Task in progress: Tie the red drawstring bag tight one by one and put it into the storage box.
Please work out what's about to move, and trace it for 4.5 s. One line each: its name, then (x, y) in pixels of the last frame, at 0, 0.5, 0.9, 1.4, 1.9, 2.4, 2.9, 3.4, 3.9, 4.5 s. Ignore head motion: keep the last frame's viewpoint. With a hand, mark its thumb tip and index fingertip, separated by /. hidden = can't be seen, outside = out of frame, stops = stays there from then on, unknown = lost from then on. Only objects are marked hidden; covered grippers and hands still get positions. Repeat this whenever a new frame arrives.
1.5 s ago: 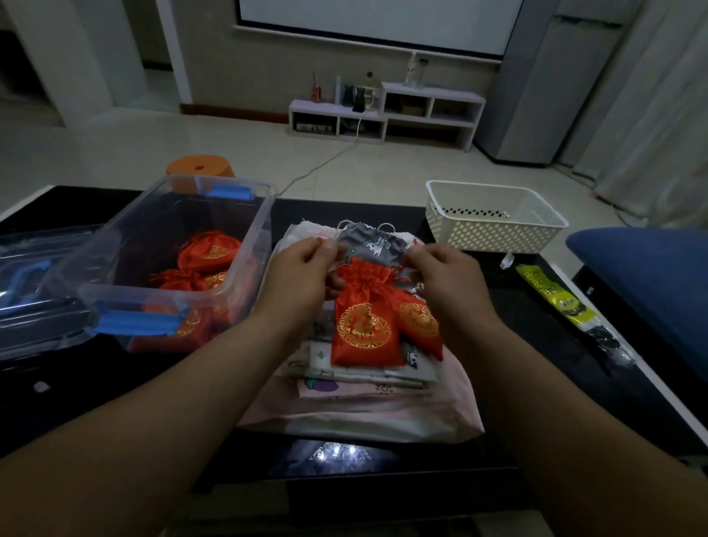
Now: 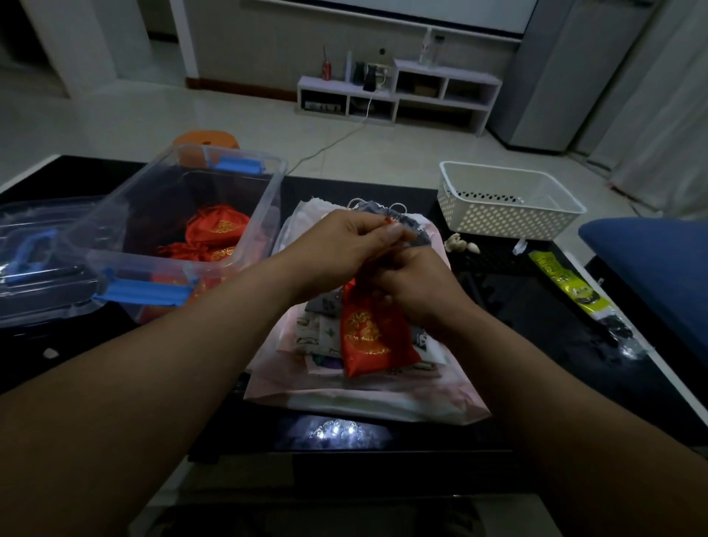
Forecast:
red drawstring bag with gold emblem: (374, 329) (377, 320) (377, 324) (373, 326) (378, 318) (379, 318) (382, 317) (381, 319) (383, 324) (384, 332)
left hand: (395, 226)/(411, 231) (367, 273)/(375, 274) (389, 253)/(386, 276) (387, 224)/(390, 230) (375, 275)/(385, 272) (364, 270)/(359, 286) (371, 286)/(344, 315) (370, 280)/(362, 292) (382, 287)/(379, 290) (377, 294)/(370, 294)
right hand: (369, 272)/(362, 272) (376, 268)/(373, 278) (374, 275)/(364, 273) (362, 276)/(358, 280) (381, 264)/(378, 276) (380, 270)/(380, 283) (390, 273)/(388, 280) (388, 281)/(382, 280) (388, 280)/(386, 278) (382, 286)/(382, 280)

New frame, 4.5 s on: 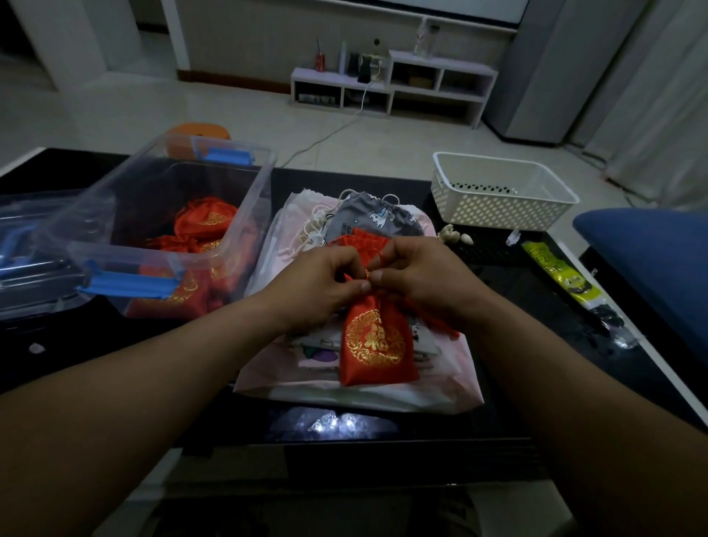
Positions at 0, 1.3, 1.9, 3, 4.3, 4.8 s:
red drawstring bag with gold emblem: (375, 323) (378, 330) (378, 325) (370, 257) (209, 221) (209, 221)
red drawstring bag with gold emblem: (436, 321) (436, 321) (436, 321) (436, 321) (436, 321) (413, 287)
left hand: (368, 285)/(361, 285) (362, 289)/(363, 292) (361, 290)/(348, 292) (334, 207)/(338, 222) (252, 170)/(259, 180) (375, 287)/(357, 281)
right hand: (373, 277)/(373, 271) (366, 285)/(372, 281) (373, 279)/(377, 283) (368, 241)/(355, 249) (274, 212)/(281, 200) (411, 277)/(410, 265)

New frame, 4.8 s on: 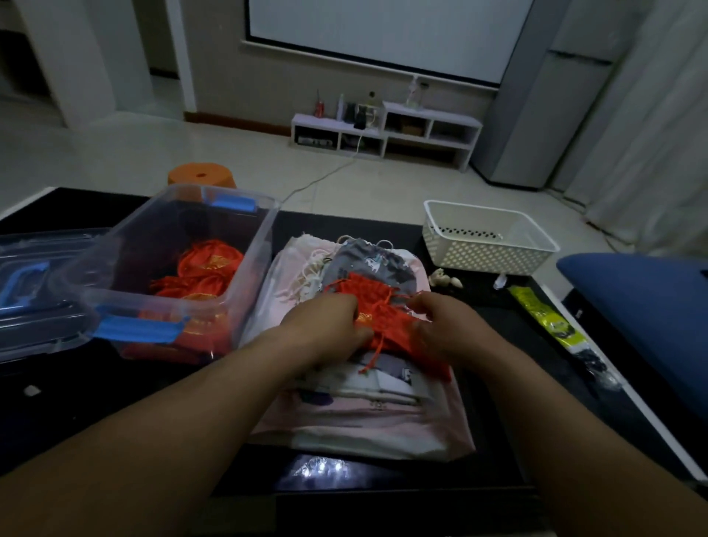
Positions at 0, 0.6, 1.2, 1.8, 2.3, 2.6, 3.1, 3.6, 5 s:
red drawstring bag with gold emblem: (407, 335) (410, 339) (359, 342) (355, 344) (364, 340) (364, 339) (372, 355) (369, 353) (364, 381)
left hand: (370, 332)/(353, 326) (386, 325)/(390, 324) (359, 301)/(367, 312) (331, 293)/(332, 322) (319, 302)/(324, 315) (315, 282)/(320, 289) (376, 270)/(367, 292) (372, 255)/(377, 279) (351, 274)/(358, 288)
right hand: (405, 323)/(404, 310) (392, 333)/(395, 326) (378, 296)/(368, 299) (380, 288)/(360, 298) (424, 302)/(418, 307) (419, 303)/(422, 306) (382, 243)/(361, 251) (379, 273)/(361, 280) (360, 326)/(355, 327)

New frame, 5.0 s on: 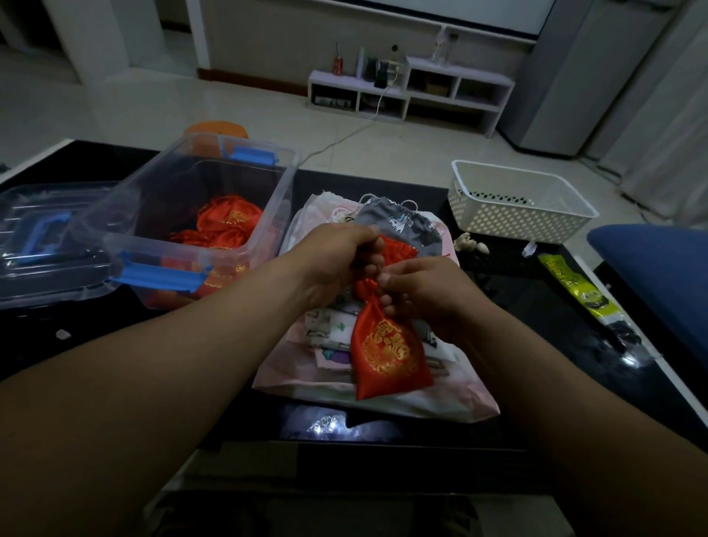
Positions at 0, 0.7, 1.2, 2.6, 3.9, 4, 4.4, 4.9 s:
red drawstring bag with gold emblem: (388, 338) (380, 343) (380, 333) (380, 331) (381, 333) (381, 334) (380, 335) (386, 313)
left hand: (376, 231)/(383, 244) (388, 220)/(398, 234) (385, 262)/(385, 259) (379, 286)/(374, 290) (379, 285)/(370, 288) (379, 286)/(370, 289) (380, 287)/(367, 290) (373, 281)/(358, 285)
right hand: (383, 285)/(378, 285) (377, 283)/(372, 290) (384, 272)/(383, 281) (387, 276)/(388, 274) (383, 278)/(384, 274) (381, 279)/(384, 276) (379, 275)/(383, 275) (401, 272)/(399, 278)

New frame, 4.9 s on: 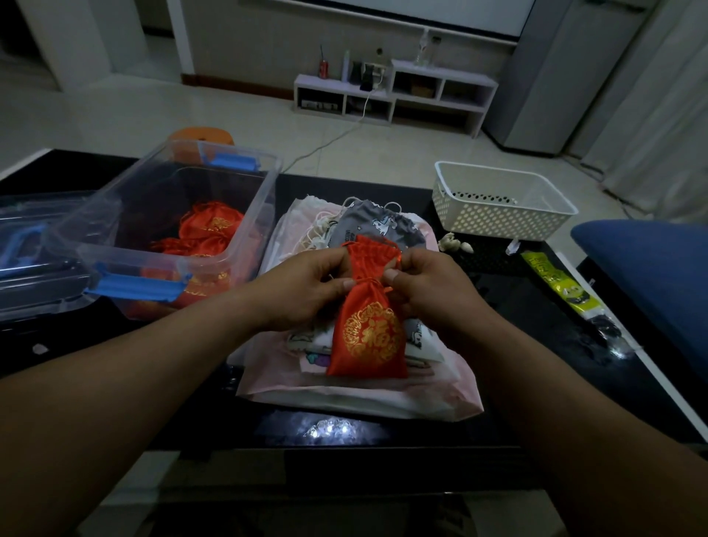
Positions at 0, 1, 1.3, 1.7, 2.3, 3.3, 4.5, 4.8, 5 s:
red drawstring bag with gold emblem: (368, 316) (360, 274) (286, 218) (133, 159) (187, 236) stops
red drawstring bag with gold emblem: hidden (283, 294) (283, 294) (283, 294) (283, 294) (378, 276) (360, 290) stops
left hand: (355, 283)/(341, 288) (349, 235)/(361, 236) (278, 169)/(277, 159) (112, 136)/(109, 131) (193, 155)/(197, 161) (356, 280)/(349, 261) (332, 233)/(346, 239) (325, 241)/(335, 243) (311, 242)/(329, 245)
right hand: (384, 274)/(381, 280) (373, 242)/(362, 259) (312, 213)/(305, 227) (184, 157)/(178, 165) (234, 187)/(243, 188) (388, 282)/(401, 287) (390, 242)/(368, 246) (410, 241)/(400, 244) (416, 246)/(408, 245)

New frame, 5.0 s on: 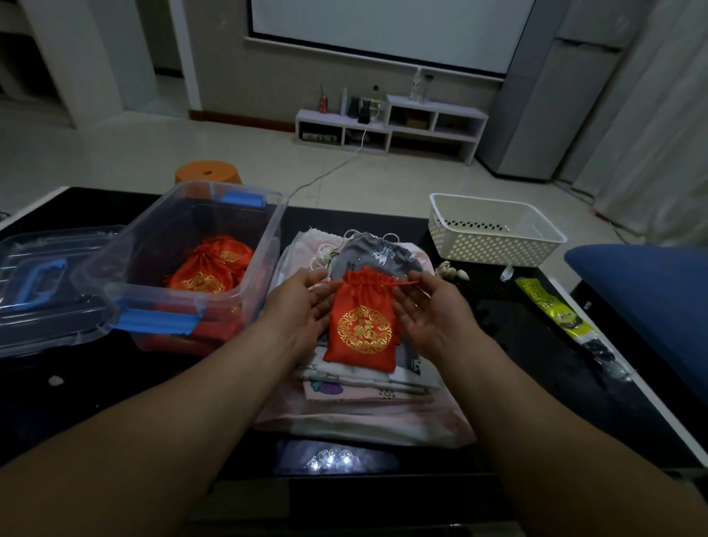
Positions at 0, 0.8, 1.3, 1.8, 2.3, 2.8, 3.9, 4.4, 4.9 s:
red drawstring bag with gold emblem: (364, 322) (370, 331) (362, 334) (360, 341) (365, 343) (362, 336) (365, 339) (369, 345) (371, 344)
left hand: (315, 274)/(332, 276) (366, 243)/(383, 271) (342, 230)/(361, 250) (374, 238)/(383, 257) (364, 296)/(378, 282) (349, 277)/(348, 284) (366, 300)/(359, 304) (370, 311)/(372, 304) (370, 312)/(368, 308)
right hand: (414, 277)/(406, 276) (389, 246)/(374, 253) (370, 292)/(358, 285) (366, 302)/(359, 301) (369, 291)/(365, 299) (374, 289)/(371, 292) (373, 299)/(368, 295) (376, 304)/(373, 302) (373, 305)/(369, 305)

